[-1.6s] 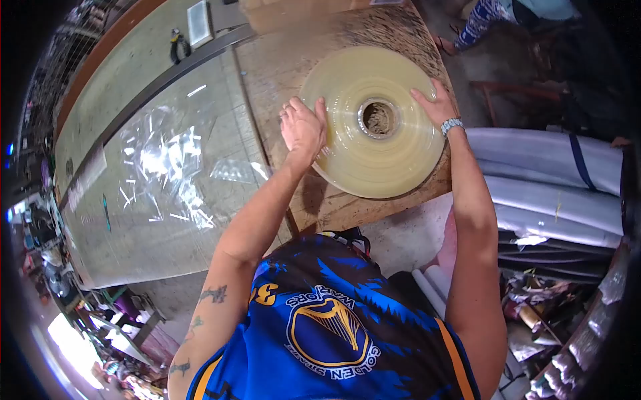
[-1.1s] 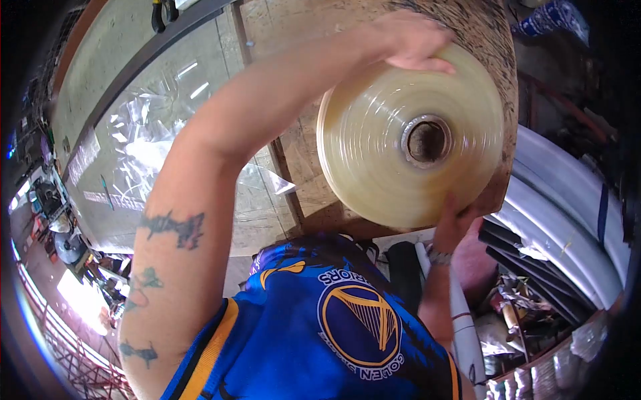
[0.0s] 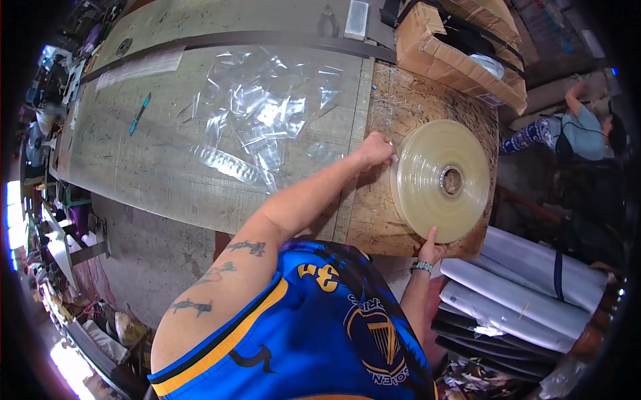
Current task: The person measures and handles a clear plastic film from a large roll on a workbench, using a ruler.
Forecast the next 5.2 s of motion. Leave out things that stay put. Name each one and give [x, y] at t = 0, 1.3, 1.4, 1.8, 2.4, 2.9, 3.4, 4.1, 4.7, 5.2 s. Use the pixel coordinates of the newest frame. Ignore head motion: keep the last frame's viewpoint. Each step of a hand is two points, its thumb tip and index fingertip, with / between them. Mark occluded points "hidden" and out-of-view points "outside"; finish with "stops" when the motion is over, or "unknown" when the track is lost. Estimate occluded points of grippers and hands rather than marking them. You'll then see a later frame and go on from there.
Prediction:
large roll of clear plastic film: [448, 181] [444, 180] [449, 182] [455, 179] [457, 173] [448, 181] [446, 181] [457, 183] [465, 181] [462, 181]
left hand: [392, 148]/[393, 153] [407, 131]/[392, 111] [424, 146]/[402, 136] [457, 138]/[443, 121] [439, 133]/[446, 113] [364, 190]/[363, 182] [257, 85]/[248, 77] [417, 149]/[401, 128] [460, 141]/[447, 122] [466, 139]/[457, 112]
right hand: [434, 226]/[436, 234] [480, 188]/[496, 187] [480, 179]/[493, 176] [472, 207]/[479, 210] [437, 227]/[443, 231] [438, 223]/[432, 233] [425, 247]/[430, 252] [480, 200]/[492, 204] [461, 221]/[469, 229] [423, 228]/[430, 243]

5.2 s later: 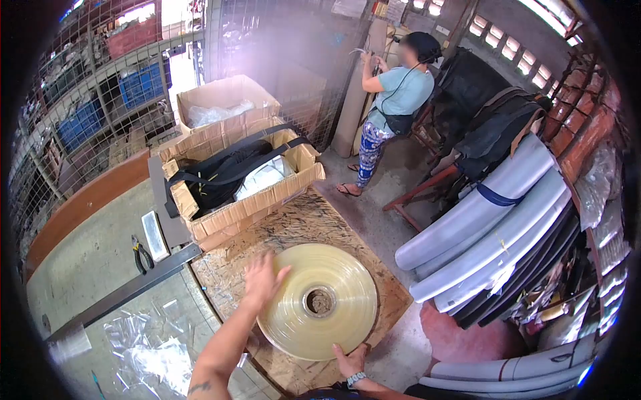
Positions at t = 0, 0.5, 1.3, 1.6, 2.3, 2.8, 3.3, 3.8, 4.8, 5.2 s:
loose clear plastic film: [152, 355] [158, 363] [165, 363] [160, 358] [160, 358] [160, 358] [159, 365] [168, 353] [158, 352] [158, 352]
left hand: [290, 269]/[268, 251] [238, 362]/[241, 351] [145, 364]/[145, 356] [233, 337]/[217, 322] [295, 268]/[277, 254] [295, 276]/[284, 260] [240, 365]/[236, 363] [142, 352]/[139, 350] [275, 293]/[257, 289] [303, 257]/[296, 238]
right hand: [335, 348]/[356, 345] [335, 345]/[357, 340] [365, 345]/[373, 338] [367, 285]/[379, 273] [356, 310]/[369, 302] [342, 337]/[350, 332] [344, 339]/[347, 344] [356, 363]/[367, 354] [363, 281]/[368, 272] [345, 335]/[355, 333]

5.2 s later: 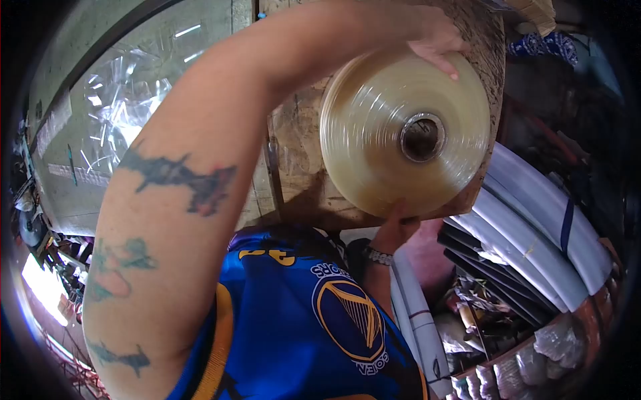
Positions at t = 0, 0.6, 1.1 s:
loose clear plastic film: [125, 105] [125, 105] [137, 138]
left hand: [458, 77]/[462, 45] [302, 173]/[293, 149] [120, 128]/[113, 124]

